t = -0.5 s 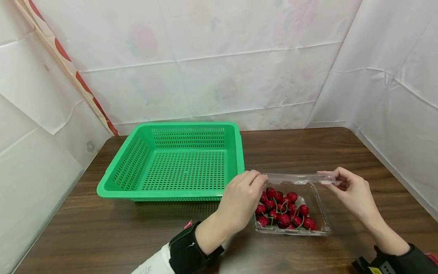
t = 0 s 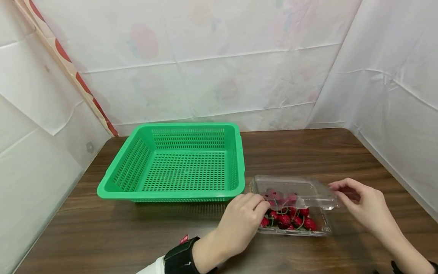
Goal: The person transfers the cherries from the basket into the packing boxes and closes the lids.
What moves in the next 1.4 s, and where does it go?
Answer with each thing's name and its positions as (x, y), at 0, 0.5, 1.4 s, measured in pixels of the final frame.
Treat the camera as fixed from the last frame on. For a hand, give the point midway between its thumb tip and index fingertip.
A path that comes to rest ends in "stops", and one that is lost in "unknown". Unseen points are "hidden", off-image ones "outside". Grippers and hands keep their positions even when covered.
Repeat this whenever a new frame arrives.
clear plastic clamshell box lid: (293, 192) (290, 200) (289, 204)
left hand: (261, 209) (259, 227) (255, 232)
right hand: (328, 193) (327, 208) (325, 224)

